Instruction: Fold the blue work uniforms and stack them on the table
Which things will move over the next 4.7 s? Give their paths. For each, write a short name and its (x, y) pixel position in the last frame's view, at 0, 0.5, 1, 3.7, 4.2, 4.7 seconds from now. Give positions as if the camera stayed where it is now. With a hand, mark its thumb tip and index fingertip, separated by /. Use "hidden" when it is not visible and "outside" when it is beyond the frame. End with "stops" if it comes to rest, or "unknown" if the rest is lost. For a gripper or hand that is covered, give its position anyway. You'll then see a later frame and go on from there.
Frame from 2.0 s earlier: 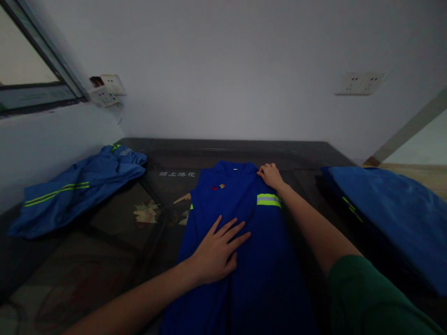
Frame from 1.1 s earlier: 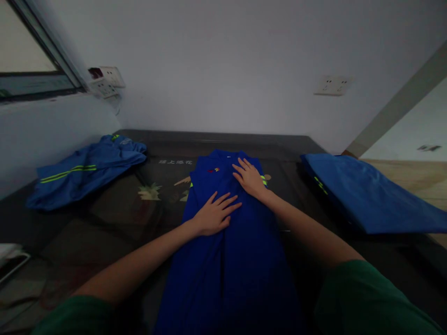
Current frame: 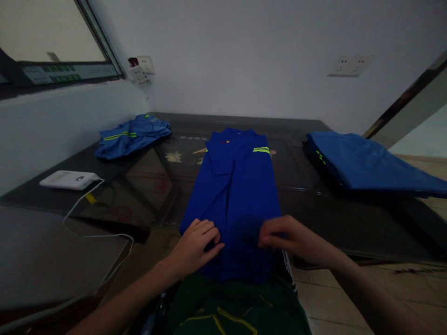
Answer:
royal blue work jacket: (234, 191) (234, 193) (237, 197) (253, 155) (241, 181) (241, 180)
right hand: (259, 238)/(258, 249) (258, 261)/(258, 248) (285, 272)/(279, 257) (293, 103)/(292, 93) (268, 142)/(268, 135) (265, 145)/(266, 138)

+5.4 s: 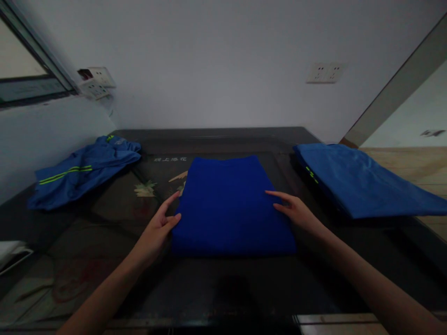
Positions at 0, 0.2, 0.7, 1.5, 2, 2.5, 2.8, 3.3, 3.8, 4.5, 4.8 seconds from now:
left hand: (186, 214)/(183, 197) (186, 228)/(189, 215) (218, 199)/(221, 186) (192, 162)/(193, 169) (191, 163)/(190, 165) (196, 162)/(194, 156) (211, 169)/(210, 161) (194, 165)/(191, 167) (193, 163)/(192, 162) (211, 169)/(212, 162) (211, 169)/(210, 161)
right hand: (272, 204)/(266, 191) (272, 208)/(263, 200) (243, 192)/(243, 179) (256, 158)/(254, 160) (256, 161)/(256, 157) (255, 158)/(251, 151) (238, 165)/(240, 159) (255, 160)/(258, 162) (256, 158)/(257, 158) (238, 165)/(235, 159) (239, 167)/(237, 159)

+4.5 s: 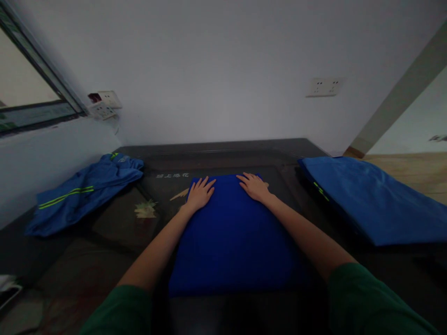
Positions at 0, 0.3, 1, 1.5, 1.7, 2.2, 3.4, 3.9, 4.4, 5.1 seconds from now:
royal blue work jacket: (234, 233) (234, 233) (234, 233) (234, 233) (234, 233) (234, 233) (234, 233) (231, 230) (231, 231) (383, 182)
left hand: (213, 188)/(215, 180) (213, 188)/(212, 179) (213, 243)/(221, 228) (178, 283)/(177, 251) (172, 282)/(173, 258) (172, 268)/(178, 254) (222, 269)/(227, 241) (195, 202)/(196, 200) (205, 195)/(201, 186) (318, 148)/(312, 134)
right hand: (241, 183)/(238, 176) (242, 185)/(240, 176) (226, 195)/(224, 185) (199, 191)/(199, 182) (199, 189)/(200, 180) (203, 194)/(201, 183) (231, 281)/(226, 245) (287, 234)/(283, 218) (277, 216)/(270, 212) outside

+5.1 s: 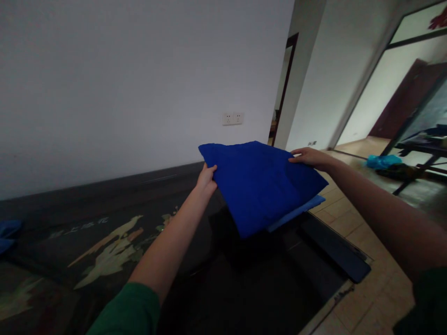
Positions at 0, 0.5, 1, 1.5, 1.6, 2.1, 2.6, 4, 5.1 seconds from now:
royal blue work jacket: (260, 183) (271, 195) (272, 195) (270, 190) stops
light blue short-sleeved work shirt: (8, 234) (8, 234) (8, 234) (8, 234) (8, 234) (8, 234) outside (121, 273) (121, 315)
left hand: (218, 167)/(213, 156) (244, 184)/(236, 177) unknown
right hand: (288, 161)/(286, 159) (299, 183)/(296, 183) (298, 181)/(296, 174) (257, 174)/(258, 169) (257, 174)/(259, 169) (239, 213)/(234, 209) (172, 277)/(161, 271) (131, 284)/(118, 274) (199, 250)/(197, 247)

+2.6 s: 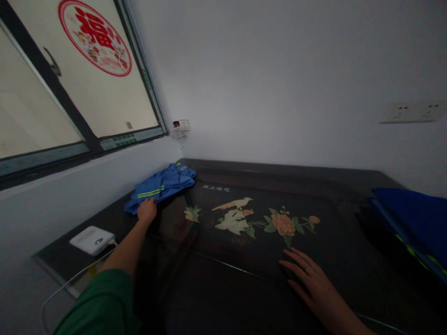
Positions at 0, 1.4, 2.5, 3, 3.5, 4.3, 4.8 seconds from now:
light blue short-sleeved work shirt: (162, 187) (259, 257) (262, 289) (262, 294) hidden (290, 320) (260, 292)
left hand: (157, 198)/(158, 199) (211, 224)/(217, 212) (218, 226)/(215, 224) (219, 246)/(215, 252) (211, 213)/(208, 209) (220, 248)/(221, 245) (201, 263)/(206, 229)
right hand: (291, 280)/(279, 265) (271, 263)/(261, 246) (354, 289)/(343, 280) (282, 270)/(279, 261) (327, 241)/(326, 239) (349, 282)/(339, 274) outside/(251, 316)

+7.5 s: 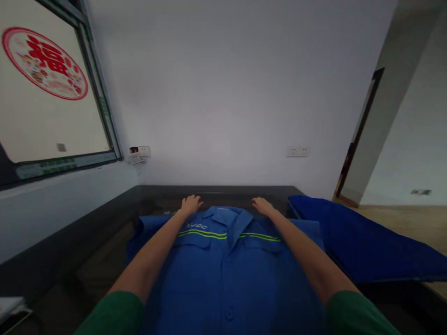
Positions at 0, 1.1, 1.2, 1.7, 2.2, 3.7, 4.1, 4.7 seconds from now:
light blue short-sleeved work shirt: (227, 277) (224, 294) (224, 294) (222, 290) (222, 298) (221, 293) stops
left hand: (210, 196)/(210, 190) (222, 238)/(223, 237) (222, 236)/(223, 236) (220, 245)/(222, 240) (220, 244)/(219, 239) (219, 233)/(219, 234) (214, 226)/(217, 220) (204, 215)/(208, 209)
right hand: (253, 208)/(250, 205) (233, 240)/(232, 238) (231, 238)/(232, 236) (240, 229)/(233, 226) (236, 231)/(234, 232) (222, 233)/(222, 232) (223, 233)/(222, 228) (234, 218)/(230, 217)

